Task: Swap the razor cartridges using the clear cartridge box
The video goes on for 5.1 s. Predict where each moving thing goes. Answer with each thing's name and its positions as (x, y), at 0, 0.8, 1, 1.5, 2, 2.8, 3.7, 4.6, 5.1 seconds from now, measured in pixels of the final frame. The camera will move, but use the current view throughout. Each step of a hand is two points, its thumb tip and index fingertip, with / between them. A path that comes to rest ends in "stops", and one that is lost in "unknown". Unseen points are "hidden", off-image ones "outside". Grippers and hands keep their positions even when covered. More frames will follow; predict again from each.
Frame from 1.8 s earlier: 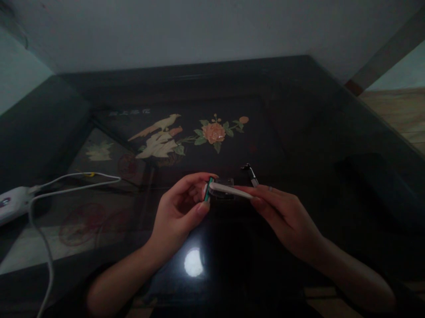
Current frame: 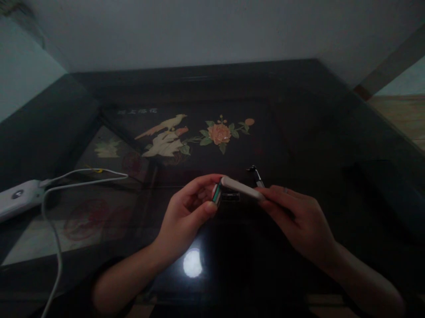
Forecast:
white toothbrush: (253, 193) (251, 203) (248, 202) (253, 195) (249, 211) (252, 196) (254, 196) (253, 209) (254, 198)
right hand: (260, 201)/(246, 197) (258, 206)/(245, 201) (257, 207)/(245, 203) (259, 203)/(247, 200) (255, 209)/(242, 209) (256, 204)/(245, 202) (258, 204)/(249, 204) (256, 212)/(246, 210) (257, 207)/(247, 205)

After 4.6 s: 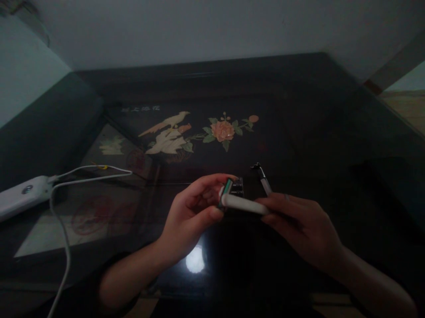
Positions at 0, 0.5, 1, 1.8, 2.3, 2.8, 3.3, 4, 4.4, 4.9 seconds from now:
white toothbrush: (256, 208) (258, 196) (256, 209) (263, 172) (265, 180) (287, 189) (288, 196) (292, 188) stops
green and black razor cartridge: (226, 192) (222, 198) (225, 191) (216, 176) (224, 183) (229, 187) (234, 192) (249, 213) (252, 224) (248, 205)
left hand: (225, 209)/(231, 179) (225, 208)/(228, 177) (224, 209)/(229, 179) (223, 188)/(220, 164) (231, 196)/(228, 168) (235, 202)/(233, 174) (239, 207)/(238, 180) (250, 230)/(255, 204) (251, 240)/(258, 220) (237, 203)/(242, 186)
right hand: (260, 210)/(249, 208) (261, 205)/(250, 203) (258, 209)/(246, 208) (271, 185)/(257, 173) (268, 187)/(255, 170) (279, 175)/(270, 174) (279, 181)/(274, 182) (265, 212)/(253, 198) (262, 223)/(252, 212) (257, 203)/(252, 203)

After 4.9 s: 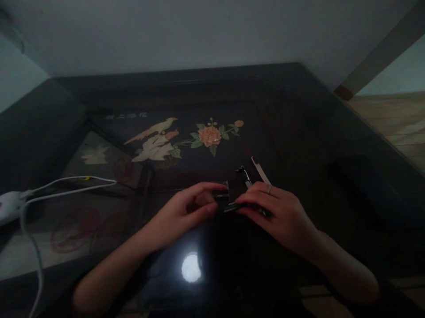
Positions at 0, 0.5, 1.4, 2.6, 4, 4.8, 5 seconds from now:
green and black razor cartridge: (231, 208) (223, 213) stops
clear plastic cartridge box: (220, 191) (220, 190) (222, 189) (225, 208) (228, 224) stops
left hand: (220, 206)/(226, 189) (212, 199)/(216, 179) (215, 202)/(215, 184) (227, 227)/(223, 192) (239, 245)/(229, 209) (235, 243)/(229, 203) (235, 245)/(229, 203)
right hand: (239, 205)/(235, 205) (232, 212)/(228, 211) (236, 205)/(236, 210) (230, 214)/(231, 221) (233, 218)/(233, 220) stops

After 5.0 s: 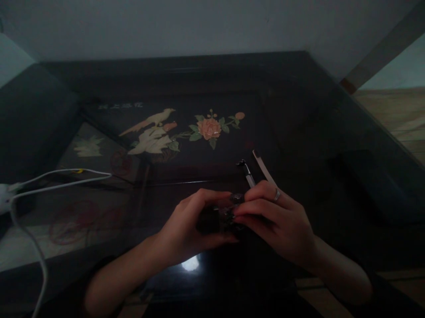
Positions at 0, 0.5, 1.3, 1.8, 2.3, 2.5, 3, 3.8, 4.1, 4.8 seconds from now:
clear plastic cartridge box: (229, 216) (217, 186) (217, 184) stops
green and black razor cartridge: (230, 214) (248, 192) (241, 196) (238, 200) (231, 206) (230, 208) (231, 209) (237, 227) (250, 176) (245, 189)
left hand: (236, 240)/(230, 197) (220, 201)/(213, 173) (212, 192)/(213, 171) (211, 192)/(220, 188) (224, 208)/(224, 210) (227, 212)/(227, 212) (227, 211)/(222, 213) (234, 224)/(228, 218) (227, 200)/(227, 201) (218, 181)/(226, 175)
right hand: (238, 212)/(236, 217) (254, 189)/(254, 193) (247, 192)/(248, 195) (242, 196)/(243, 198) (237, 205)/(237, 208) (235, 208)/(236, 212) (237, 214)/(235, 212) (235, 257)/(221, 214) (252, 187)/(249, 166) (249, 197)/(239, 181)

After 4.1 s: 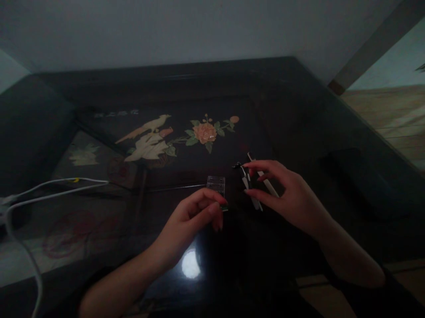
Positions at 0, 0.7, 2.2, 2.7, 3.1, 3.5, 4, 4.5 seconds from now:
green and black razor cartridge: (245, 178) (241, 191) (240, 215) (257, 187) (260, 186) (263, 191) stops
silver and black razor handle: (249, 189) (249, 189) (227, 194) (221, 192) (225, 198) stops
left hand: (223, 203)/(223, 204) (214, 184)/(223, 178) (235, 207)/(234, 177) (231, 197)/(235, 193) (220, 202)/(232, 192) (216, 201)/(227, 195) stops
right hand: (247, 189)/(244, 168) (246, 199)/(236, 184) (236, 235)/(232, 200) (247, 206)/(250, 174) (251, 207)/(253, 172) (252, 212)/(254, 175) (253, 215)/(252, 177) (252, 213)/(253, 180)

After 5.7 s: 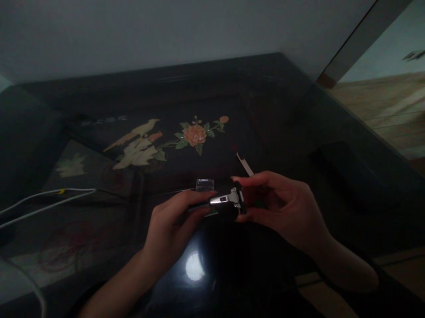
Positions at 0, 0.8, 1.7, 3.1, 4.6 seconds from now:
green and black razor cartridge: (241, 199) (243, 201) (240, 199) (244, 202) (195, 173)
left hand: (205, 206)/(213, 197) (210, 210)/(216, 201) (211, 210)/(214, 201) (210, 211)/(216, 207) (211, 196)/(212, 188)
right hand: (233, 222)/(233, 185) (233, 226)/(238, 189) (231, 222)/(235, 186) (234, 222)/(237, 188) (217, 215)/(221, 213)

